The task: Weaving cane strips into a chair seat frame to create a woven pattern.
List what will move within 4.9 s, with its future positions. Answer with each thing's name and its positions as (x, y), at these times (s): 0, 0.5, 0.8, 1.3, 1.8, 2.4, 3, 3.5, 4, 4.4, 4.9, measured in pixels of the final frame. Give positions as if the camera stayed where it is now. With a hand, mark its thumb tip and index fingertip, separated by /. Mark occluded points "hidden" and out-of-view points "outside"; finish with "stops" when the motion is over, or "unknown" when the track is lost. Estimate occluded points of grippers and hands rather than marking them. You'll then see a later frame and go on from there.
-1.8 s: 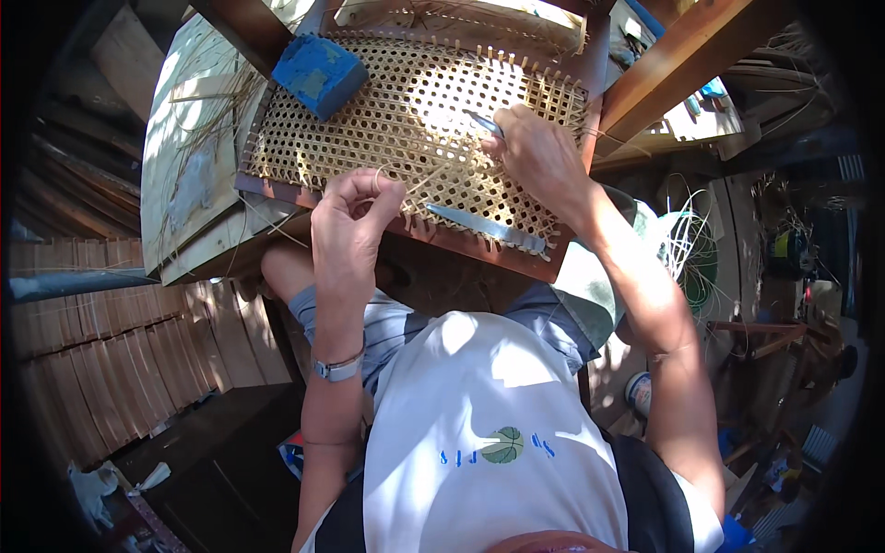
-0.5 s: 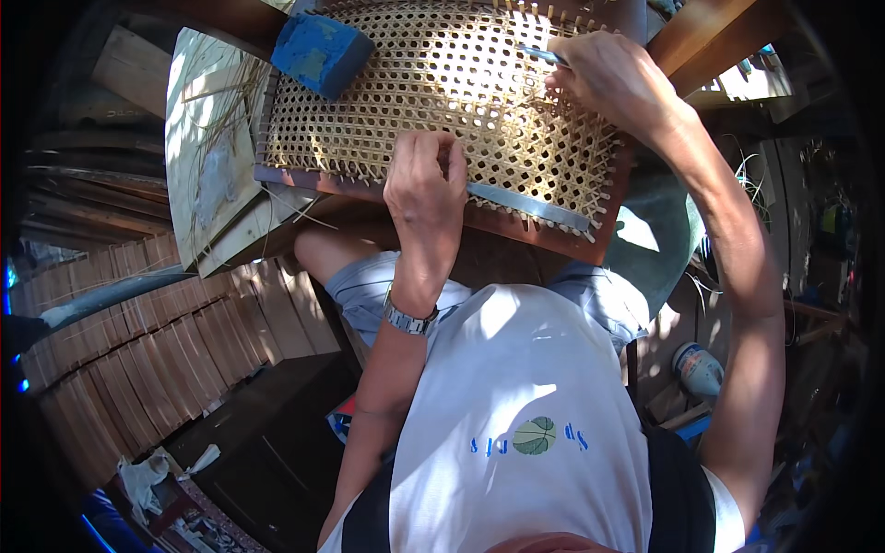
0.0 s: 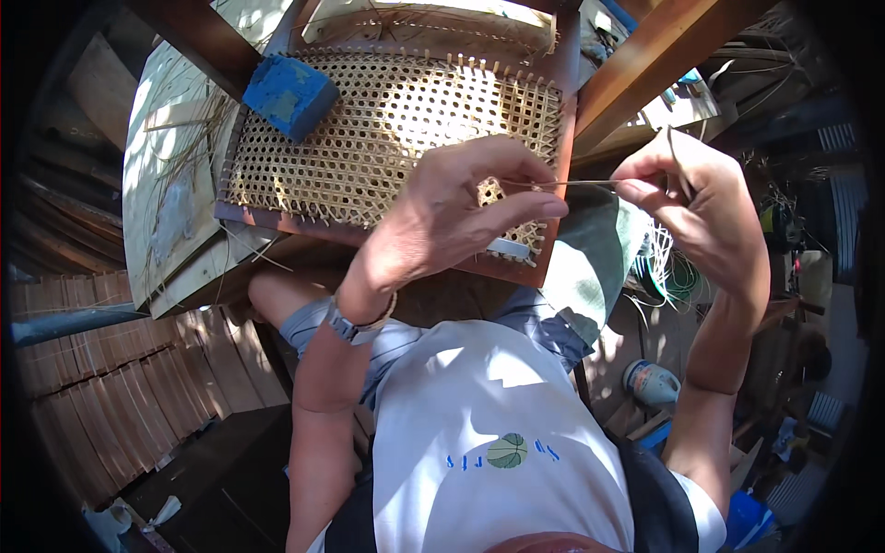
small metal weaving tool: (680, 169) (552, 215) (525, 241) (487, 146) (485, 151) (495, 139) (496, 146) (492, 135) (511, 134) (506, 130) (515, 133)
thin cane strip: (581, 182) (479, 264) (377, 235) (423, 197) (437, 203) (472, 174) (461, 166) (481, 149) (492, 141) (490, 144) (507, 146)
left hand: (559, 206)/(544, 188) (465, 270)/(458, 256) (476, 266)/(479, 254) (437, 145)/(427, 155) (439, 148)/(430, 150) (488, 121)/(475, 110) (461, 134)/(452, 141) (479, 140)/(461, 138) (495, 123)/(485, 131) (482, 125)/(469, 147) (496, 132)/(484, 132)
right hand: (632, 193)/(634, 185) (525, 238)/(528, 224) (500, 265)/(509, 248) (499, 141)/(516, 136) (495, 147)/(505, 133) (504, 133)/(539, 127) (499, 131)/(516, 126) (503, 131)/(530, 127) (517, 123)/(537, 117) (515, 124)/(528, 124) (516, 123)/(538, 114)

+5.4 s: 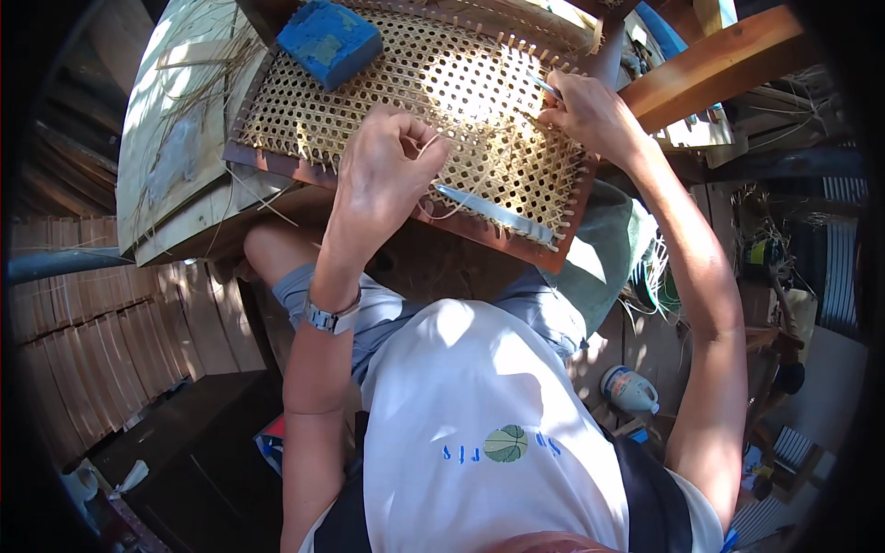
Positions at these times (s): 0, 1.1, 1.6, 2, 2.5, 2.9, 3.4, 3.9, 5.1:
small metal weaving tool: (548, 88) (552, 104) (571, 70) (560, 65) (559, 72) (559, 78) (567, 88) (584, 108) hidden
thin cane strip: (440, 138) (533, 125) (552, 110) (539, 107) (535, 105) (532, 100) (550, 112) (558, 116) (583, 55)
left hand: (443, 147)/(423, 152) (510, 134)/(470, 97) (499, 152)/(495, 113) (487, 141)/(484, 119) (486, 145)/(487, 133) (482, 135)/(477, 128) (533, 125)/(535, 112) (548, 117)/(537, 102) (538, 94)/(539, 98)
right hand: (543, 101)/(555, 88) (554, 110)/(564, 101) (584, 88)/(598, 80) (570, 90)/(580, 82) (573, 99)/(578, 88) (582, 94)/(586, 83) (571, 110)/(582, 96) (577, 116)/(587, 102) (601, 168)/(596, 168)

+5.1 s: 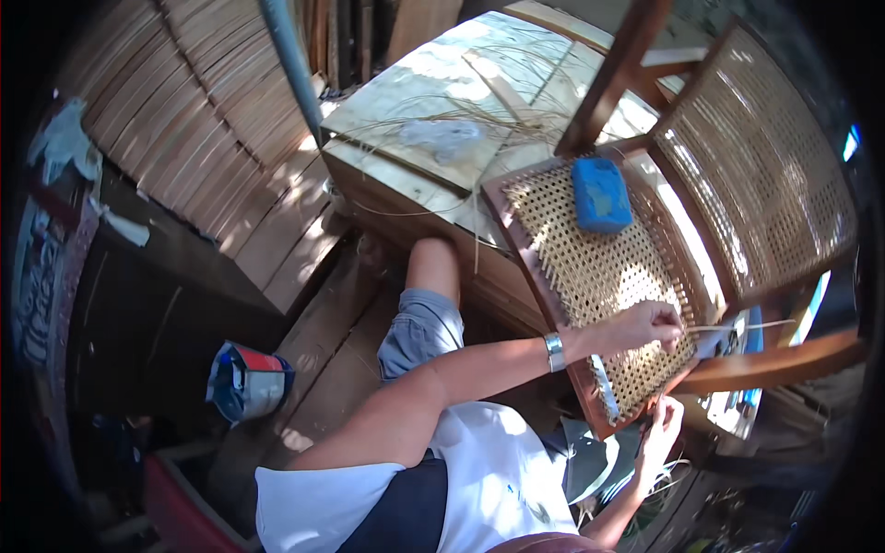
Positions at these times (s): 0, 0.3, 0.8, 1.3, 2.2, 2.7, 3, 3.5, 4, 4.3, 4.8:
small metal weaving tool: hidden hidden hidden hidden (685, 366) (669, 355) (666, 353) (662, 352) (694, 356) (684, 354) (671, 351)
thin cane strip: (712, 328) hidden hidden hidden (641, 342) (650, 357) (653, 361) (662, 360) (662, 364) stops
left hand: (678, 333)/(675, 336) (650, 369)/(646, 359) (644, 329)/(649, 331) (640, 336)/(636, 340) (643, 309)/(636, 301) (662, 326)/(652, 317) (653, 325)/(644, 324) (650, 331)/(641, 329) (681, 352)/(677, 343) (685, 345)/(675, 337) (668, 328)/(653, 328)
right hand: (664, 401)/(661, 400) (679, 397)/(673, 394) (680, 405)/(678, 402) (671, 409)/(670, 402) (688, 375)/(689, 377) (679, 359)/(684, 363) (681, 355)/(685, 358) (672, 347)/(678, 349) (703, 355)/(714, 364) (690, 359)/(698, 367) (681, 351)/(688, 349)

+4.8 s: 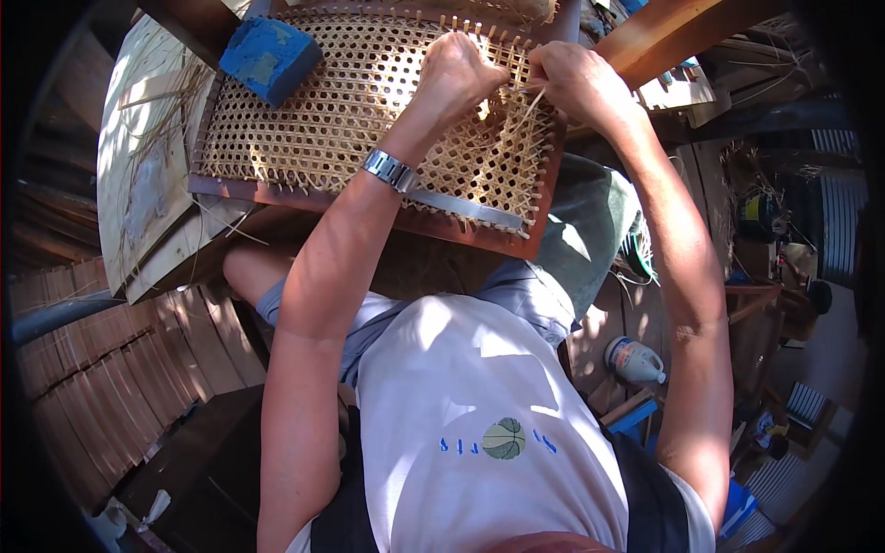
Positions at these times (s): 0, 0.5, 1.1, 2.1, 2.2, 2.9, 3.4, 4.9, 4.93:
small metal weaving tool: (527, 86) (525, 84) (556, 54) (541, 71) (540, 71) (646, 70) (714, 81) (568, 29) (563, 27)
thin cane strip: (526, 116) (533, 128) (535, 123) (546, 119) (545, 120) (535, 119) (532, 80) (492, 103) (489, 102)
left hand: (495, 69)/(478, 84) (514, 76)/(494, 83) (553, 67)/(538, 62) (519, 61)/(510, 55) (523, 71)/(511, 63) (495, 94)/(488, 85) (497, 79)/(485, 71) (457, 121)/(454, 115) (458, 124)/(455, 117)
right hand: (539, 76)/(546, 67) (530, 70)/(545, 72) (573, 47)/(578, 39) (550, 67)/(558, 61) (553, 70)/(561, 66) (527, 83)/(567, 81) (687, 77)/(670, 75) (574, 68)/(583, 68) (574, 68)/(583, 68)

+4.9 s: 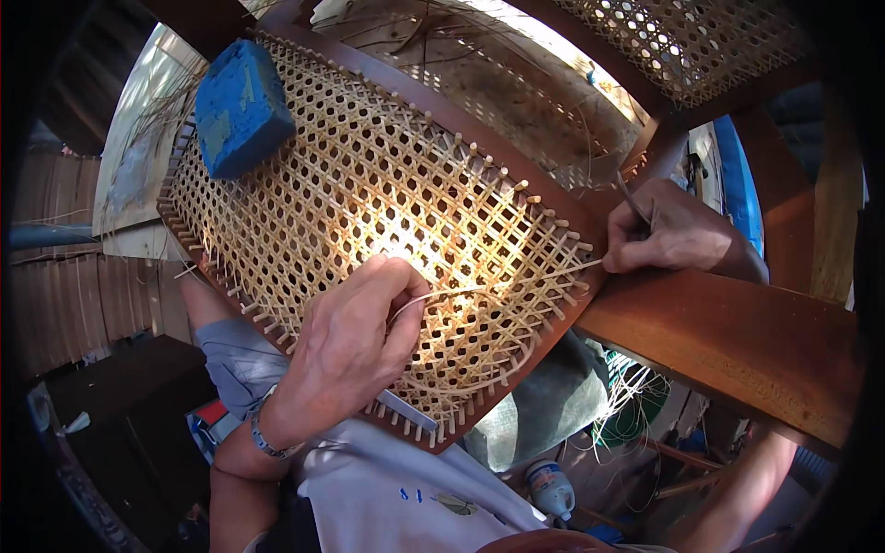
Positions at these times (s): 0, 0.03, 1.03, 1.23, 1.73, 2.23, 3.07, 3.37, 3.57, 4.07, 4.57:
small metal weaving tool: (633, 203) (629, 199) hidden hidden hidden hidden hidden (762, 282) (763, 300) (588, 381) (584, 277)
thin cane strip: (470, 289) (467, 288) (571, 253) (569, 229) (575, 228) (590, 240) (630, 292) (618, 251) (611, 239) (556, 256) (488, 275)
left hand: (412, 302)/(411, 296) (412, 307)/(411, 298) (490, 303)/(491, 283) (471, 308)/(473, 278) (491, 288)/(427, 254) (458, 275)/(428, 270) (458, 296)/(452, 291) (545, 269)/(550, 252) (566, 264)/(561, 245) (217, 453)/(325, 455) (460, 259)/(454, 244)
right hand: (609, 267)/(621, 267) (609, 269)/(621, 268) (711, 281)/(708, 283) (661, 272)/(646, 283) (643, 227)/(626, 228) (687, 221)/(672, 208) (752, 380)/(758, 315) (806, 227)/(797, 246) (825, 248)/(796, 236) (608, 397)/(614, 385) (601, 286)/(609, 274)

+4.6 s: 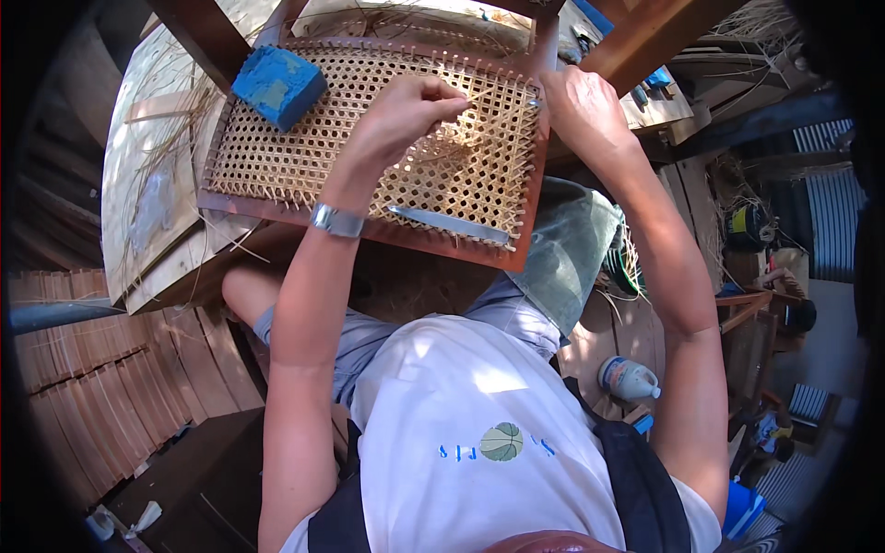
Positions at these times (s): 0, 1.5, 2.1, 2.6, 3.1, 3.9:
small metal weaving tool: (538, 97) (535, 85) (531, 78) (527, 73) (594, 97) (580, 40)
thin cane strip: (484, 111) (517, 119) (528, 115) (527, 114) (538, 100) (535, 102)
left hand: (465, 102)/(456, 107) (503, 88)/(493, 89) (509, 89)/(503, 92) (513, 97)/(505, 99) (512, 98)/(504, 105) (510, 109)/(503, 111)
right hand: (550, 96)/(550, 88) (557, 87)/(554, 80) (545, 87)/(551, 86) (555, 85)/(559, 81) (578, 98)/(580, 93) (606, 45)/(588, 52)

